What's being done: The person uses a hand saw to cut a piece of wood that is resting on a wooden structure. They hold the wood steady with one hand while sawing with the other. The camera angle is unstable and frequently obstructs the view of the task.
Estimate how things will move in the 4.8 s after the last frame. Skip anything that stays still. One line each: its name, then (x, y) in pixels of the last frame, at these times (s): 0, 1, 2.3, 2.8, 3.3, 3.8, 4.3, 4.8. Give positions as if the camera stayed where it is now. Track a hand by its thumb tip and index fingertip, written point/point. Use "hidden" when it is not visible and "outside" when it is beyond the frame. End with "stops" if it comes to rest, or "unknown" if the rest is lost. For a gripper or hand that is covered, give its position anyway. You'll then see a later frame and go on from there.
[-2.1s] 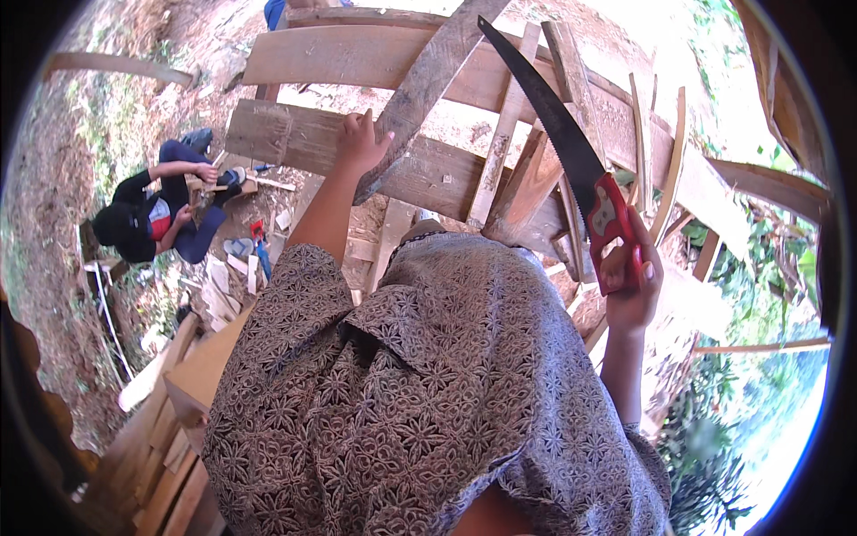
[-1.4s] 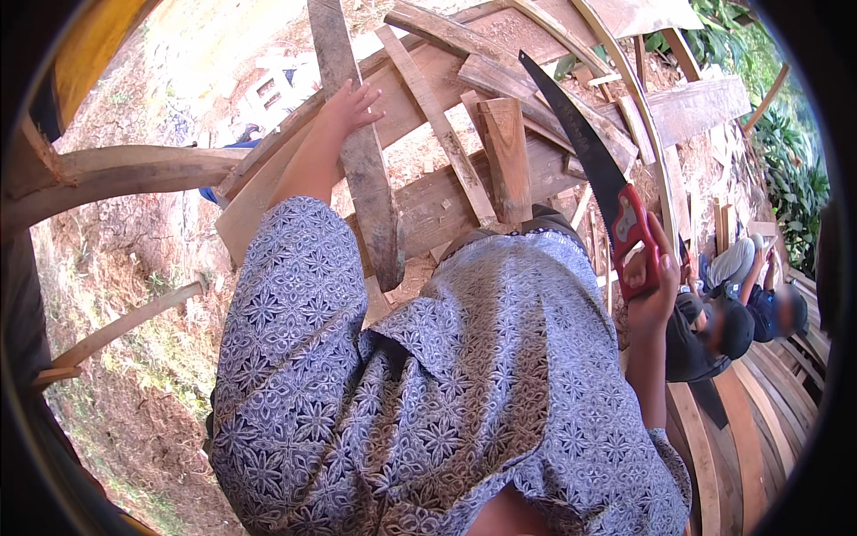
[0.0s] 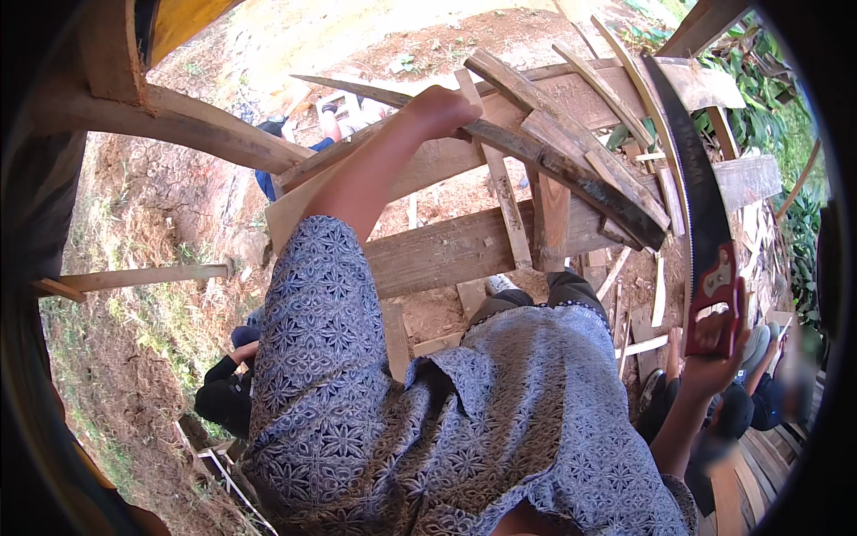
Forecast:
hand saw with red handle: (706, 214) (653, 146) (468, 161) (464, 162) (477, 160) (481, 155) (528, 146) (522, 141)
long weathered grey plank: (475, 129) (449, 238) (423, 275) (416, 267) (416, 270) (425, 273) (451, 268) (435, 270)
left hand: (467, 137)/(462, 121) (457, 167)/(427, 149) (438, 244)/(416, 242) (424, 202)/(400, 215) (429, 201)/(403, 218) (435, 202)/(416, 216) (467, 211)/(433, 208) (451, 211)/(413, 220)
right hand: (748, 330)/(733, 289) (730, 230)/(715, 184) (529, 156)/(508, 141) (521, 157)/(499, 143) (524, 158)/(495, 144) (529, 145)/(506, 134) (587, 128)/(566, 118) (593, 131)/(568, 118)

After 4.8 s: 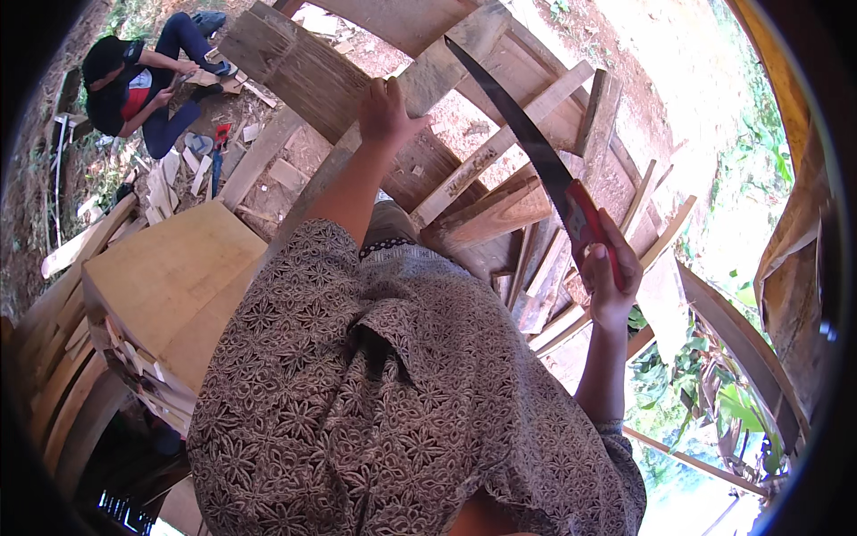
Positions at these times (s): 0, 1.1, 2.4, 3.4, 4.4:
hand saw with red handle: (552, 167) (477, 102) (449, 66) (450, 103) (487, 156)
long weathered grey plank: (355, 145) (328, 109) (325, 127) (336, 84) (336, 114)
left hand: (428, 114)/(395, 83) (399, 75)/(372, 73) (393, 78)/(359, 76) outside (389, 68)/(376, 70)
right hand: (598, 248)/(599, 212) (535, 159)/(526, 125) (483, 83)/(476, 56) (496, 171)/(494, 134) (506, 209)/(508, 171)

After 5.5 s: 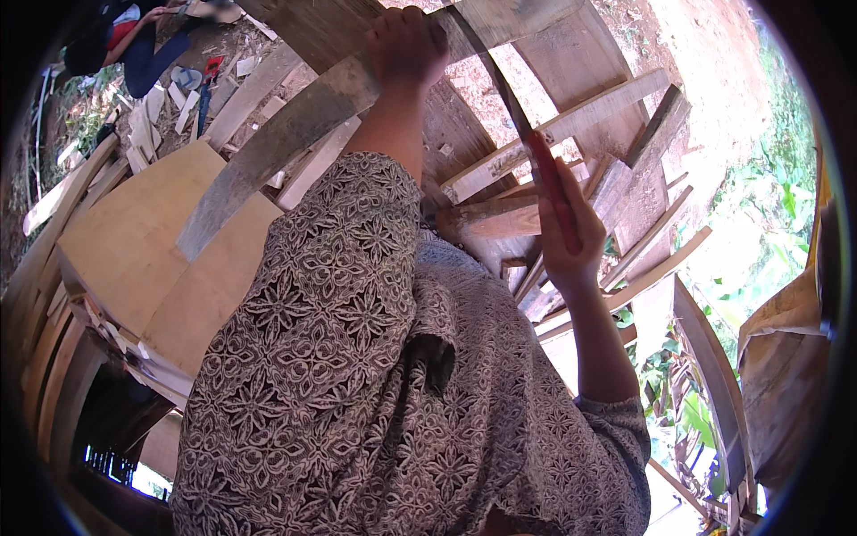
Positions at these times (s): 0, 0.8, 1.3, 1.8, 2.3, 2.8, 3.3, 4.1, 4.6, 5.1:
hand saw with red handle: (526, 130) (539, 148) (493, 51) (483, 43) (544, 159) (511, 90) outside (496, 66) (467, 13) (500, 78)
long weathered grey plank: (341, 91) (340, 86) (353, 79) (352, 77) (342, 77) (335, 76) (345, 70) (342, 78) (350, 74) (342, 75)
right hand: (550, 209)/(555, 158) (572, 240)/(577, 187) (512, 105)/(519, 67) (509, 105)/(512, 67) (573, 257)/(586, 210) (553, 178)/(551, 124) (472, 26)/(476, 0) (528, 142)/(532, 92) (493, 68)/(498, 35) (536, 150)/(535, 98)

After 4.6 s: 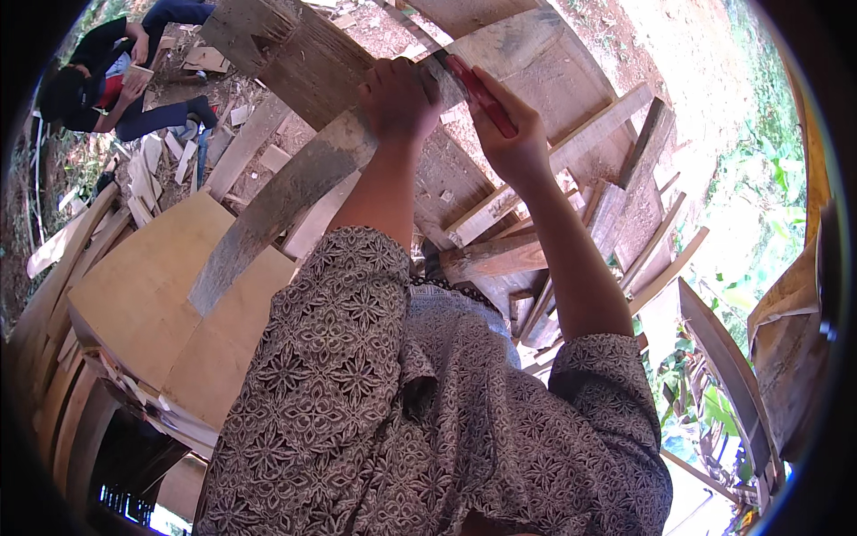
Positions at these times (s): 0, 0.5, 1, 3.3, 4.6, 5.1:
hand saw with red handle: (447, 60) (487, 126) (531, 185) (522, 168) (497, 139) (433, 41)
right hand: (478, 113)/(480, 78) (528, 192)/(523, 142) (581, 281)/(580, 228) (564, 261)/(564, 205) (538, 212)/(529, 153) (466, 101)/(462, 59)

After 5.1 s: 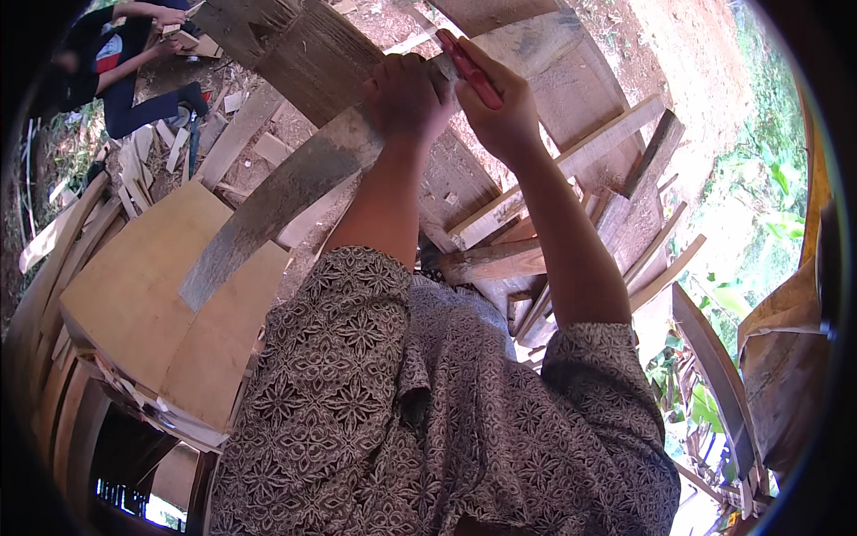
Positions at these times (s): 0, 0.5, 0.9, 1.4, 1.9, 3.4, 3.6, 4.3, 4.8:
hand saw with red handle: (445, 38) (500, 127) (525, 168) (458, 62) (470, 85) (457, 57) (523, 163) (534, 179) (462, 64)
left hand: (436, 76)/(411, 73) (430, 71)/(407, 72) (422, 63)/(398, 62) (433, 64)/(409, 62) (435, 70)/(412, 68) (435, 68)/(414, 67) (420, 65)/(397, 66) (423, 66)/(400, 65) (440, 75)/(420, 74)
right hand: (477, 103)/(474, 59) (538, 195)/(530, 143) (565, 246)/(562, 191) (492, 110)/(489, 66) (513, 145)/(508, 99) (490, 121)/(490, 75) (566, 252)/(565, 195) (573, 265)/(571, 209) (481, 116)/(481, 69)

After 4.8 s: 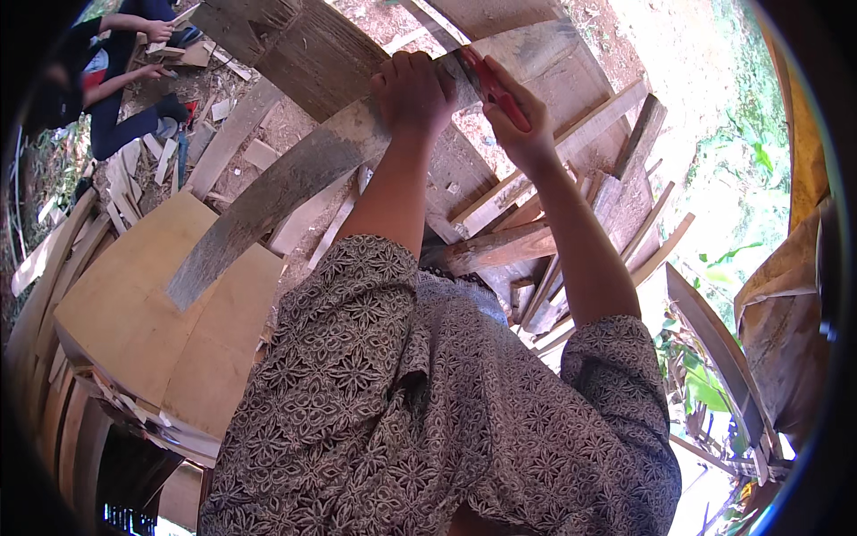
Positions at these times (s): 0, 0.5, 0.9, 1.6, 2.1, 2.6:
hand saw with red handle: (465, 56) (461, 60) (464, 68) (467, 69) (475, 71) (466, 70)
long weathered grey plank: (351, 134) (350, 129) (351, 134) (342, 132) (366, 120) (445, 255)
left hand: (440, 68)/(419, 68) (430, 59)/(407, 63) (436, 69)/(415, 70) (295, 202)/(254, 157) (297, 216)/(263, 157) (459, 270)/(418, 261)
right hand: (484, 105)/(483, 61) (472, 116)/(484, 81) (478, 122)/(488, 88) (482, 126)/(490, 110) (485, 117)/(491, 100) (477, 134)/(498, 110)

